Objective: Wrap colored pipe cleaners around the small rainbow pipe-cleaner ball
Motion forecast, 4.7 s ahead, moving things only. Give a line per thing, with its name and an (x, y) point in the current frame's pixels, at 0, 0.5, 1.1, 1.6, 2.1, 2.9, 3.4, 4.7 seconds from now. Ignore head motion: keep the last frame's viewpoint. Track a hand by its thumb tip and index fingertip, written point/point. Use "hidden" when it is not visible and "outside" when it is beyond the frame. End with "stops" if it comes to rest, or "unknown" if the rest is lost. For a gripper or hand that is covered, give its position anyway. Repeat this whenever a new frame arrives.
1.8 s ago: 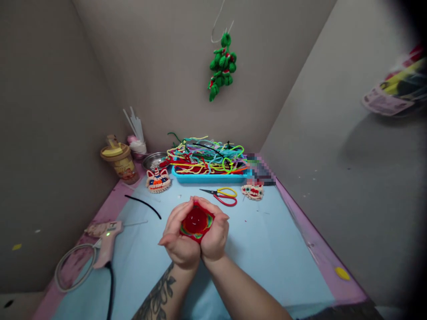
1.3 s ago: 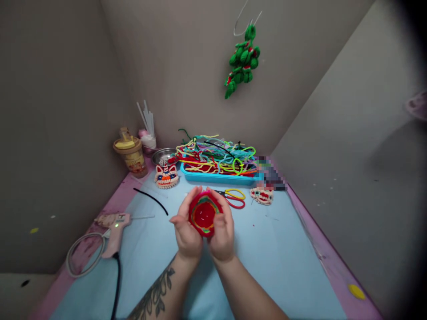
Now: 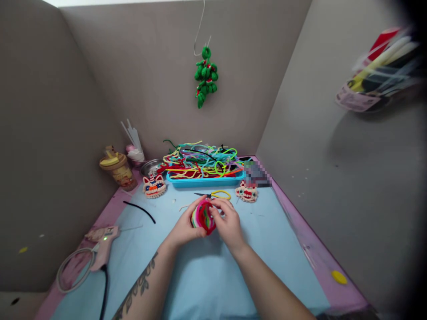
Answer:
left hand: (203, 231)/(205, 196) (195, 213)/(200, 202) (203, 222)/(206, 222) (200, 219)/(205, 214) (200, 215)/(201, 213) (200, 220)/(202, 212) (203, 221)/(202, 220) (190, 205)/(192, 207)
right hand: (213, 208)/(210, 204) (209, 215)/(209, 221) (209, 214)/(209, 221) (214, 211)/(212, 217) (210, 211)/(210, 219) (214, 207)/(214, 215) (208, 213)/(209, 217) (205, 218)/(205, 206)

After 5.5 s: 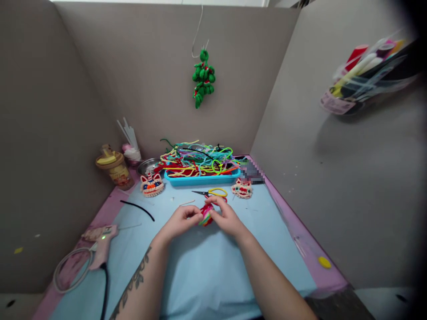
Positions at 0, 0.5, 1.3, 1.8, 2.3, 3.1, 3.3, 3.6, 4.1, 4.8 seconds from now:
small rainbow pipe-cleaner ball: (206, 215) (197, 198) (196, 200) (207, 206) (208, 207) (208, 207) (207, 206) (203, 203) (195, 200) (197, 199)
left hand: (204, 214)/(202, 220) (202, 206)/(200, 202) (194, 202)/(194, 203) (204, 208)/(206, 211) (203, 206)/(204, 212) (203, 205)/(203, 213) (205, 209)/(204, 216) (204, 211)/(203, 216) (189, 197)/(193, 198) (189, 199)/(192, 198)
right hand: (211, 211)/(207, 202) (206, 208)/(205, 207) (205, 209)/(203, 211) (211, 203)/(209, 192) (207, 206)/(206, 194) (206, 204)/(206, 192) (207, 206)/(206, 192) (213, 205)/(210, 191) (203, 211)/(201, 208) (207, 208)/(203, 206)

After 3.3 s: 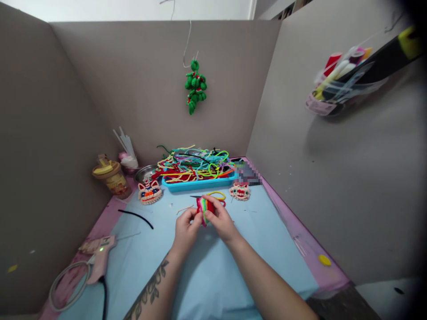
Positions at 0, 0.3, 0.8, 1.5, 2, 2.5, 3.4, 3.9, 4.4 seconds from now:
small rainbow pipe-cleaner ball: (205, 211) (201, 208) (193, 206) (195, 204) (194, 211) stops
left hand: (203, 214)/(202, 220) (202, 216)/(202, 221) (187, 202)/(191, 203) (187, 204)/(190, 204) (189, 204)/(191, 209) stops
right hand: (205, 211)/(203, 196) (211, 209)/(207, 195) (201, 216)/(199, 213) (206, 212)/(202, 211) (203, 210)/(204, 212) (200, 211)/(203, 212) stops

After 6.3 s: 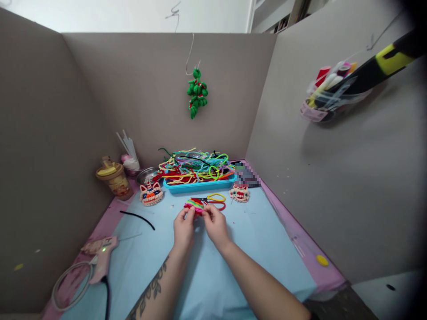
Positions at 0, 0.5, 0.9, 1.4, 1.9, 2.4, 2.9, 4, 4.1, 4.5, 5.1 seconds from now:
small rainbow pipe-cleaner ball: (195, 207) (195, 207) (197, 207) (196, 208) (199, 208) (197, 208) (198, 208) (208, 209) (208, 209) (208, 210) (206, 216)
left hand: (195, 207)/(196, 211) (194, 207)/(196, 212) (198, 208)/(199, 211) (195, 208)/(196, 211) (196, 207)/(194, 211) (195, 206)/(195, 211) (192, 205)/(191, 208) (203, 211)/(204, 208) stops
right hand: (204, 212)/(202, 215) (206, 212)/(202, 211) (207, 212)/(203, 214) (207, 211)/(202, 212) (206, 211)/(202, 212) (207, 210)/(205, 215) (206, 210)/(208, 217) (208, 210)/(210, 192) (208, 210)/(210, 193) (207, 212)/(209, 194) (202, 220)/(202, 202)

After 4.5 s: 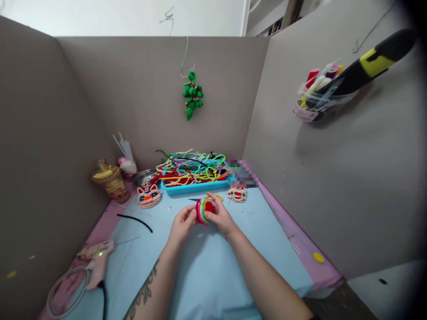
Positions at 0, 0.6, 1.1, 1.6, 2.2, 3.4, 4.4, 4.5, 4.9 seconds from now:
small rainbow pipe-cleaner ball: (206, 211) (204, 217) (202, 213) (194, 207) (194, 202) stops
left hand: (198, 210)/(200, 209) (198, 212)/(197, 216) (198, 210)/(199, 215) (192, 206)/(191, 210) (197, 209)/(198, 212) stops
right hand: (205, 213)/(207, 194) (200, 221)/(200, 203) (206, 204)/(204, 202) (203, 214)/(201, 216) (204, 210)/(203, 212) (200, 214)/(200, 213) (205, 211)/(200, 212) stops

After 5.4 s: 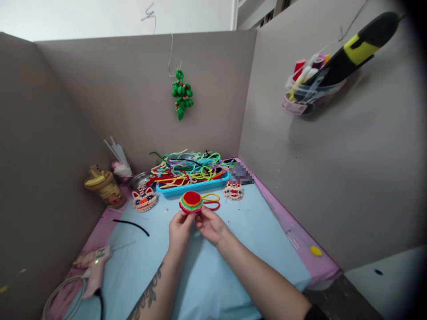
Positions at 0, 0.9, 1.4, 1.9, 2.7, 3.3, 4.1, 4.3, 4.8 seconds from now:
right hand: (200, 207)/(199, 207) (192, 215)/(193, 208) (198, 209)/(197, 215) (202, 205)/(199, 209) (199, 208)/(196, 210) (200, 207)/(197, 209) (201, 207)/(197, 208) (200, 207)/(197, 208) (198, 210)/(195, 211)

